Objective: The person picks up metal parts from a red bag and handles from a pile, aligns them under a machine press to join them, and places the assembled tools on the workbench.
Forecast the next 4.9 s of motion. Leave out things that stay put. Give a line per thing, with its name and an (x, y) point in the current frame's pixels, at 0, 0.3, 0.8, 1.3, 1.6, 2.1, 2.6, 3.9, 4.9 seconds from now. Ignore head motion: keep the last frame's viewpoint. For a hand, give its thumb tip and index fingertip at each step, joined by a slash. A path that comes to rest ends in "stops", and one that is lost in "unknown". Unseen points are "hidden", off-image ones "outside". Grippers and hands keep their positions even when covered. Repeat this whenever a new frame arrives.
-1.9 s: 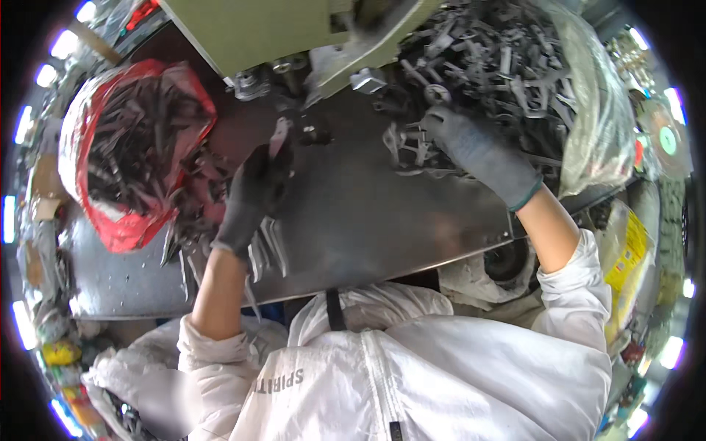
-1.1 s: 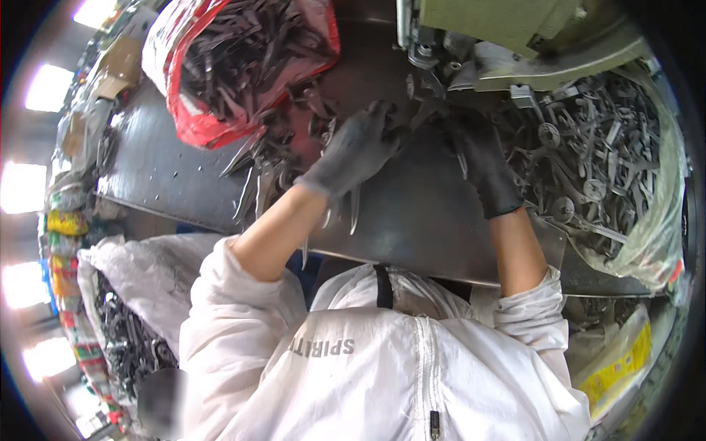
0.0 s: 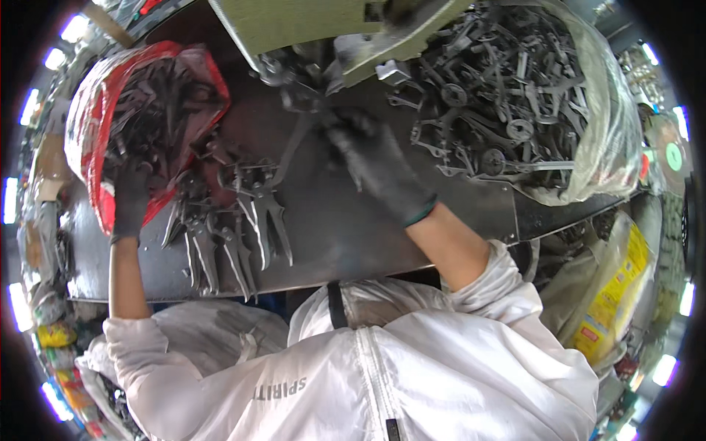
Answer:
flat metal lever: (292, 146) (283, 193) hidden hidden hidden hidden hidden hidden hidden
metal handle with round head: (329, 119) (297, 171) (297, 171) hidden hidden hidden hidden hidden hidden
flat metal lever: hidden hidden (292, 142) (313, 122) (312, 144) (314, 152) (304, 155) hidden (250, 199)
metal handle with round head: hidden hidden (377, 106) (342, 114) (343, 119) (337, 121) (337, 131) hidden (264, 182)
flat metal lever: hidden hidden hidden hidden hidden hidden (286, 137) (313, 114) (312, 150)
left hand: (147, 176)/(148, 168) (145, 160)/(145, 143) (309, 151)/(306, 152) (318, 130)/(328, 131) (208, 118)/(199, 109) (160, 153)/(152, 141) (282, 147)/(277, 134) (311, 121)/(317, 118) (208, 94)/(208, 82)
right hand: (328, 133)/(324, 119) (442, 119)/(420, 96) (393, 112)/(384, 98) (343, 122)/(337, 113) (348, 123)/(342, 116) (343, 124)/(338, 121) (336, 135)/(331, 132) (339, 108)/(333, 105) (340, 123)/(338, 120)

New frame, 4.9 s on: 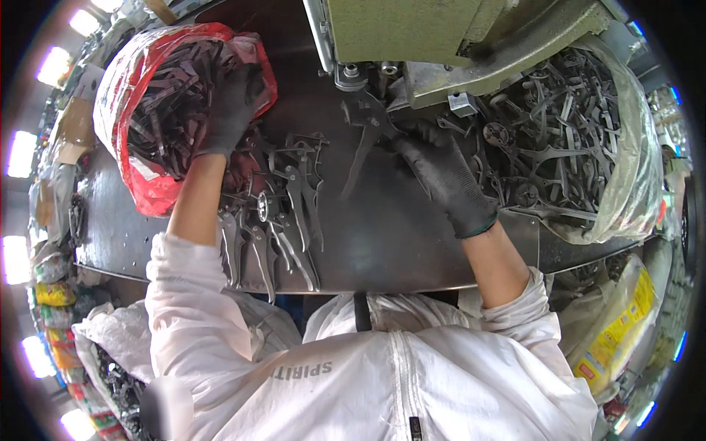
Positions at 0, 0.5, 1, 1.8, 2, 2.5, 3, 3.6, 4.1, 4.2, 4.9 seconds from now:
flat metal lever: (360, 160) (358, 169) (340, 202) (340, 202) (340, 202) (340, 202) (340, 202) hidden hidden hidden hidden
metal handle with round head: (393, 132) (397, 147) (380, 158) (346, 182) (346, 182) (346, 182) (346, 182) hidden hidden hidden hidden
flat metal lever: hidden (324, 150) (348, 140) (357, 130) (365, 152) (359, 150) (377, 169) (328, 214) stops
metal handle with round head: hidden hidden (548, 131) (391, 126) (397, 131) (391, 123) (406, 144) hidden hidden hidden hidden
flat metal lever: hidden hidden hidden hidden hidden hidden (278, 124) (386, 153) (355, 145) stops
metal handle with round head: hidden hidden hidden hidden hidden hidden hidden (554, 136) (541, 156) (538, 151) (490, 135)
left hand: (261, 84)/(262, 72) (337, 172)/(328, 151) (357, 157)/(352, 152) (365, 140)/(369, 138) (329, 123)/(330, 110) (216, 114)/(214, 115) (269, 141)/(274, 123) (380, 162)/(381, 166) (359, 155)/(360, 165) stops
right hand: (398, 140)/(394, 136) (393, 151)/(390, 149) (559, 159)/(548, 144) (393, 136)/(391, 125) (395, 140)/(393, 134) (399, 137)/(394, 129) (399, 152)/(394, 148) (553, 136)/(549, 127) (548, 172)/(550, 161) (549, 167)/(550, 157) (478, 179)/(484, 142)

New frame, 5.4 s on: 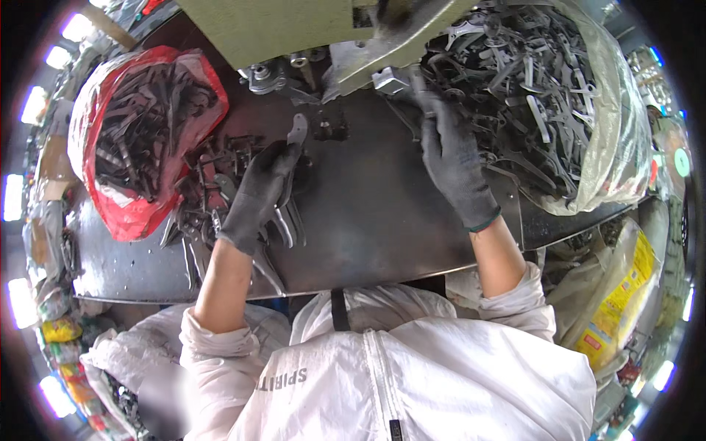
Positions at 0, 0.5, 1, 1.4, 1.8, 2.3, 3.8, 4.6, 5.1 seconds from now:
flat metal lever: (295, 139) (306, 123) (298, 124) (295, 155) (284, 155) (315, 168) (279, 192) (279, 192) hidden
metal handle with round head: (419, 93) (339, 114) (330, 115) (334, 122) (325, 118) (339, 137) hidden hidden hidden
flat metal lever: hidden hidden hidden hidden hidden (168, 120) (304, 152) (322, 165) (336, 202)
left hand: (292, 148)/(299, 151) (305, 129)/(310, 128) (307, 134)/(319, 135) (213, 107)/(211, 93) (171, 120)/(155, 113) (174, 127)/(166, 115) (275, 124)/(270, 122) (181, 123)/(172, 109) (328, 174)/(319, 158)
right hand: (420, 126)/(415, 96) (342, 125)/(339, 111) (336, 128)/(335, 113) (341, 130)/(338, 119) (335, 129)/(331, 118) (340, 145)/(336, 135) (340, 134)/(337, 122) (339, 143)/(338, 136) (356, 156)/(357, 144)

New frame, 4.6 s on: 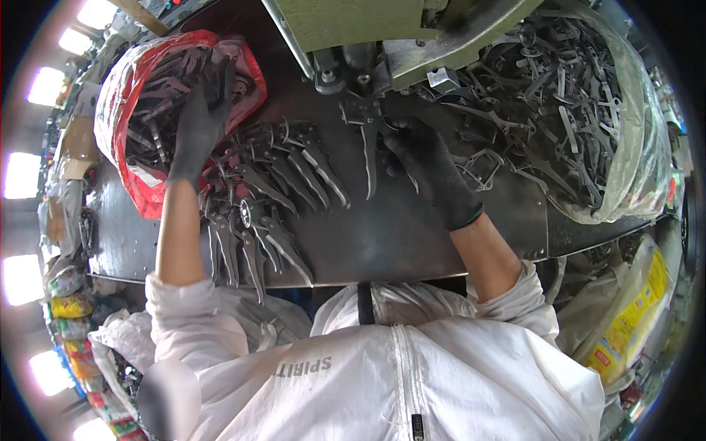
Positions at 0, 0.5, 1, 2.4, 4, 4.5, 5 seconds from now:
flat metal lever: (370, 157) (380, 194) hidden hidden hidden hidden hidden
flat metal lever: hidden (388, 128) (344, 120) (373, 154) hidden (310, 191) (310, 191)
metal handle with round head: hidden hidden (440, 126) (392, 128) hidden (289, 165) (289, 165)
flat metal lever: hidden hidden hidden (221, 80) (358, 113) (359, 141) (375, 157)
metal handle with round head: hidden hidden hidden hidden (386, 107) (383, 114) (388, 131)
left hand: (227, 103)/(218, 87) (379, 165)/(370, 149) (340, 130)/(339, 126) (215, 73)/(209, 64) (356, 120)/(355, 117) (215, 114)/(211, 108) (157, 147)/(155, 139)
right hand: (389, 137)/(387, 130) (404, 151)/(404, 140) (442, 138)/(433, 128) (391, 141)/(387, 123) (396, 118)/(383, 110) (391, 127)/(384, 116) (389, 134)/(383, 133)

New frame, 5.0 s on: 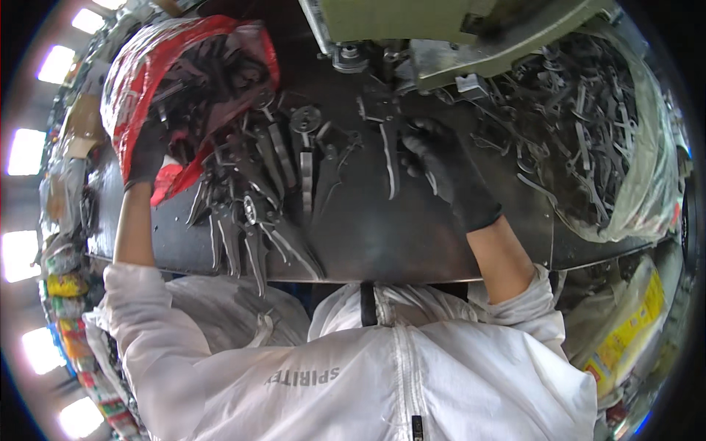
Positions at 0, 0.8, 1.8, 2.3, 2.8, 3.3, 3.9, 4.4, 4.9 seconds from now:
flat metal lever: (392, 157) (328, 194) (328, 194) (328, 194) (328, 194) hidden hidden hidden hidden
metal handle with round head: (410, 132) hidden (343, 177) (343, 177) (343, 177) hidden hidden hidden hidden
flat metal lever: hidden (338, 129) (374, 140) (374, 138) (393, 158) (332, 210) stops
metal handle with round head: hidden (551, 187) (414, 115) (415, 112) (413, 133) (345, 177) stops
flat metal lever: hidden hidden hidden hidden hidden (314, 115) (374, 116) (381, 113) (371, 141)
metal handle with round head: hidden hidden hidden hidden hidden hidden (430, 97) (414, 111) (403, 116)
left hand: (168, 126)/(168, 118) (344, 145)/(337, 133) (355, 120)/(354, 111) (206, 110)/(200, 102) (197, 107)/(182, 96) (310, 132)/(311, 132) (376, 128)/(376, 134) (380, 123)/(384, 129) (203, 111)/(203, 101)
right hand: (411, 135)/(405, 134) (550, 200)/(556, 190) (415, 129)/(410, 121) (415, 122)/(408, 114) (414, 138)/(407, 138) (468, 99)/(476, 82) (438, 98)/(436, 92) (414, 123)/(410, 106) (410, 124)/(404, 110)

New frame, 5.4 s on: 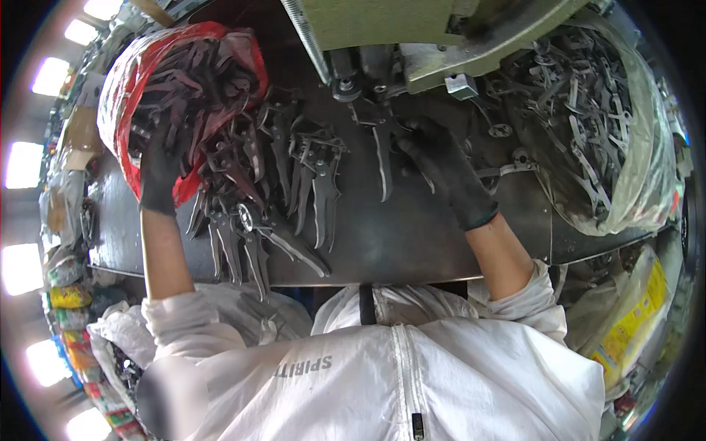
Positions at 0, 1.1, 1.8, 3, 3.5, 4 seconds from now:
flat metal lever: (383, 160) (351, 192) (351, 192) (351, 192) hidden hidden
flat metal lever: hidden (362, 115) (365, 140) (386, 159) hidden hidden
metal handle with round head: hidden (427, 107) (398, 121) (403, 133) hidden hidden
flat metal lever: hidden hidden hidden (278, 121) (345, 124) (369, 117)
metal handle with round head: hidden hidden hidden hidden (425, 108) (409, 108)
left hand: (169, 121)/(180, 115) (357, 129)/(361, 129) (346, 120)/(341, 109) (267, 135)/(270, 130) (343, 159)/(348, 136) (366, 130)/(376, 134)
right hand: (400, 139)/(395, 127) (433, 113)/(423, 99) (399, 129)/(393, 116) (404, 143)/(396, 125) (450, 90)/(443, 85) (419, 115)/(406, 111)

